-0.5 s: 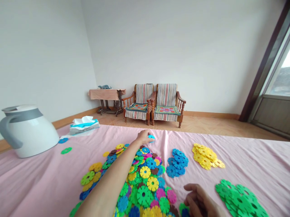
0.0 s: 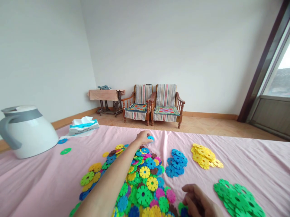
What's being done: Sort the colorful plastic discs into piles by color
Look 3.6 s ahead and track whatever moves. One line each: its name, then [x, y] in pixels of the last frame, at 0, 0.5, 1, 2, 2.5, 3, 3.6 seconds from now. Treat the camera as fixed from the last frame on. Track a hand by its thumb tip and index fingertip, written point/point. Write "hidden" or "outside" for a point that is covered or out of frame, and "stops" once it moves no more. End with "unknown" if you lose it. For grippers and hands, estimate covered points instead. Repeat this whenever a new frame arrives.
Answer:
green plastic disc: [144, 195] [144, 195] [144, 195] [148, 199] [184, 180] hidden hidden
left hand: [152, 137]/[151, 135] [147, 145]/[149, 143] [139, 212]/[147, 195] [134, 178]/[138, 178] [126, 170]/[130, 170] [128, 171]/[131, 173] [127, 174]/[131, 173]

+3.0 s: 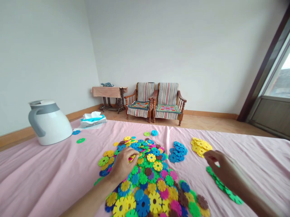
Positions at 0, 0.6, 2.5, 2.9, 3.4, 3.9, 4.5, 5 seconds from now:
blue plastic disc: hidden hidden hidden hidden [156, 150] [156, 150] [174, 146] hidden
left hand: [138, 155]/[140, 157] [137, 157]/[140, 157] [140, 156]/[138, 164] stops
right hand: [204, 158]/[204, 164] [150, 169]/[147, 162] unknown

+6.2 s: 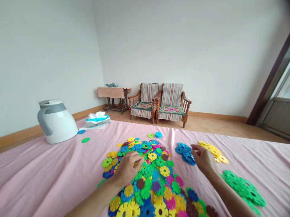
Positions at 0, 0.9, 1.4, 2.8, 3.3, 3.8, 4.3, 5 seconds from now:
blue plastic disc: hidden [139, 154] [144, 158] hidden hidden hidden hidden hidden
green plastic disc: hidden hidden hidden hidden hidden [152, 171] [166, 163] hidden
left hand: [143, 159]/[142, 167] [139, 158]/[143, 153] [145, 160]/[144, 162] [144, 161]/[147, 161] [145, 162]/[147, 163] [146, 164]/[146, 166] [146, 163]/[146, 168] [142, 158]/[143, 163]
right hand: [192, 150]/[190, 147] [174, 160]/[170, 164] [169, 160]/[165, 161] [174, 156]/[171, 159] [151, 184]/[150, 163] [154, 183]/[149, 169] [170, 164]/[170, 167] [224, 165]/[220, 163]

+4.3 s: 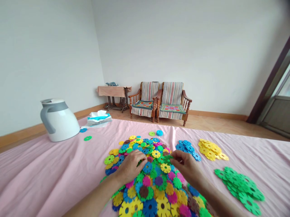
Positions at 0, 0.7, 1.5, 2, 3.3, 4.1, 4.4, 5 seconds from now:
yellow plastic disc: [163, 206] [163, 206] [163, 206] [161, 209] [213, 152] hidden hidden hidden
left hand: [147, 160]/[148, 165] [144, 155]/[145, 160] [153, 161]/[158, 161] [143, 157]/[148, 157] [136, 154]/[140, 154] [133, 152]/[138, 152] [133, 152]/[137, 151] outside/[152, 207]
right hand: [171, 161]/[171, 164] [224, 162]/[220, 160] [181, 191]/[174, 192] outside/[158, 205] [216, 152]/[215, 151] [162, 215]/outside outside outside/[172, 192]

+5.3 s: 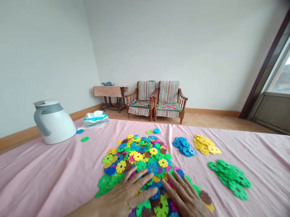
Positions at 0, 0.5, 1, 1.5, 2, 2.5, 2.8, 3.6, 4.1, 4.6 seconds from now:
heap of mixed-color discs: [143, 172] [143, 162] [143, 165] stops
lime green plastic disc: [161, 206] [160, 170] [157, 174] [162, 166] [152, 146] [149, 130] stops
blue plastic disc: hidden hidden hidden hidden hidden hidden hidden hidden [155, 141] [163, 157]
left hand: outside/[158, 191] [154, 184]/[158, 158] [143, 161]/[147, 155] [151, 173]/[154, 158] [154, 153]/[154, 143] [149, 129]/[148, 127] [150, 130]/[149, 129] [150, 131]/[148, 130] [156, 138]/[153, 141] [164, 155]/[165, 159]
right hand: [171, 207]/[163, 184] [162, 179]/[159, 157] [160, 177]/[157, 174] [165, 160]/[166, 169] [172, 158]/[171, 160] [173, 159]/[172, 160] [173, 159]/[171, 161] [172, 159]/[171, 162] [174, 160]/[171, 162] [172, 163]/[169, 160]

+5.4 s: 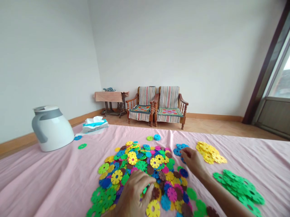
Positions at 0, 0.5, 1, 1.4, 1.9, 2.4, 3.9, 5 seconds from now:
yellow plastic disc: [159, 159] [159, 159] [159, 159] [150, 171] [199, 147] hidden hidden hidden
yellow plastic disc: hidden hidden [142, 175] [142, 175] [142, 175] [142, 175] [217, 155] hidden
left hand: [151, 185]/[157, 186] [149, 196]/[158, 200] [136, 172]/[143, 174] [135, 171]/[142, 172] [136, 170]/[142, 171] [135, 169]/[141, 170] [134, 167]/[139, 166] [134, 167]/[139, 166]
right hand: [181, 150]/[179, 154] [158, 154]/[158, 150] [161, 168]/[156, 161] [155, 172]/[151, 175] [200, 146]/[199, 147] unknown

